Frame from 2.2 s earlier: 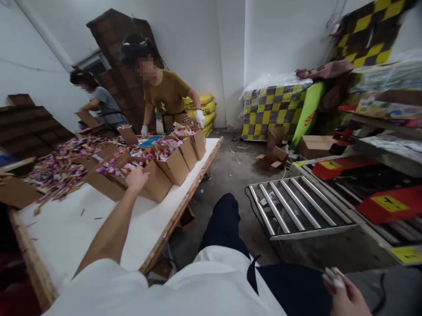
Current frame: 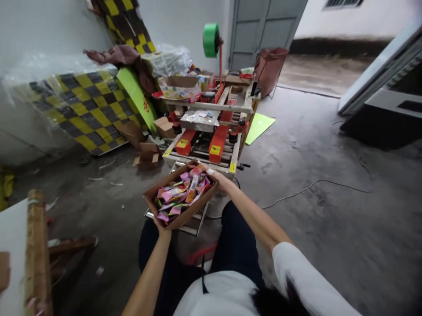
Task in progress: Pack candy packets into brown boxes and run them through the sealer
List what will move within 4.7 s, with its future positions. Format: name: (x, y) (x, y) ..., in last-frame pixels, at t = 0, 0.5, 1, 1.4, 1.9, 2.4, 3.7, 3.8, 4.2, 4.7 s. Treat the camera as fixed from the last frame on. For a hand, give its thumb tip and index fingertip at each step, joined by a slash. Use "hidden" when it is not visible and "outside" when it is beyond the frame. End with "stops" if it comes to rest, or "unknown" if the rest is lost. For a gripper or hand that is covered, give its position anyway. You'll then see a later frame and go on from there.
brown cardboard box of candy packets: (181, 195) (180, 189) (176, 195) (177, 194) (179, 189) (189, 186) (194, 154) (188, 151) (189, 150) hidden
right hand: (201, 166)/(194, 170) (194, 186)/(194, 184) (196, 211)/(190, 198) (189, 198)/(189, 191) (187, 193)/(188, 180) (192, 176)/(193, 163) (187, 160)/(194, 145) (175, 179)/(178, 163) (138, 279)/(127, 273) outside

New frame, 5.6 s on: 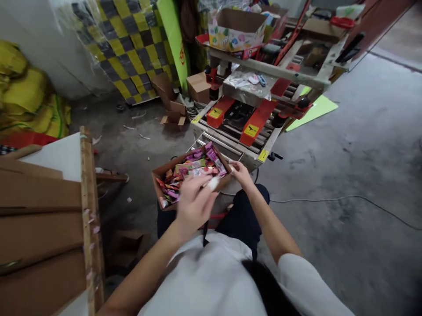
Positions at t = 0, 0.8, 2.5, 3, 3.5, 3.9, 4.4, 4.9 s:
brown cardboard box of candy packets: (191, 174) (193, 182) (209, 172) (208, 175) (208, 174) stops
left hand: (210, 193)/(214, 178) (197, 184)/(203, 173) (190, 159)/(200, 157) (186, 156)/(197, 158) unknown
right hand: (227, 164)/(228, 164) (211, 195)/(204, 184) (196, 155)/(198, 145) (195, 169)/(195, 170) (204, 167)/(199, 171) (203, 168)/(204, 157) (205, 169)/(201, 165) (215, 179)/(225, 160)

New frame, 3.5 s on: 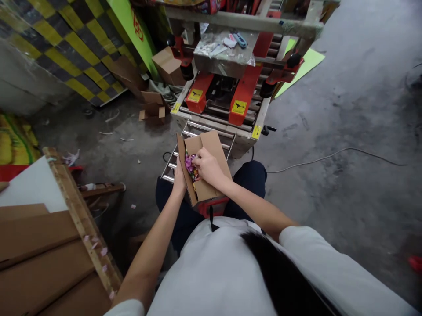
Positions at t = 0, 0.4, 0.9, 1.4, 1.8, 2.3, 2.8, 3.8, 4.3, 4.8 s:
brown cardboard box of candy packets: (204, 168) (203, 167) (207, 166) (205, 165) (212, 139) (215, 103) hidden hidden hidden hidden
brown cardboard box of candy packets: (43, 281) (43, 281) (43, 281) (43, 281) (43, 281) (43, 281) (43, 281) outside outside (205, 161)
right hand: (197, 162)/(193, 167) (196, 164)/(195, 152) (199, 164)/(193, 162) (212, 173)/(217, 150) (204, 166)/(207, 138) (194, 135)/(197, 116) (167, 207)/(175, 197) outside (147, 296)/(149, 292) (244, 159)/(241, 160)

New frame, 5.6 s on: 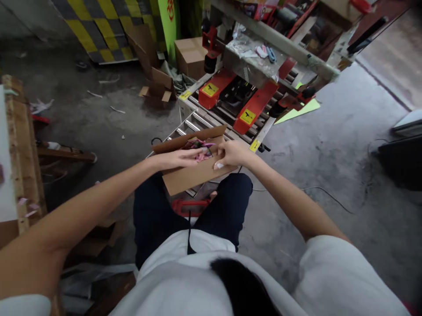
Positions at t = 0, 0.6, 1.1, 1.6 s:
brown cardboard box of candy packets: (194, 161) (207, 158) (210, 161) (207, 161)
left hand: (198, 160)/(203, 155) (206, 178)/(199, 157) (197, 145)/(200, 133) (206, 153)/(207, 138)
right hand: (216, 168)/(220, 157) (198, 161)/(194, 152) (205, 155)/(200, 152) (222, 143)/(224, 131)

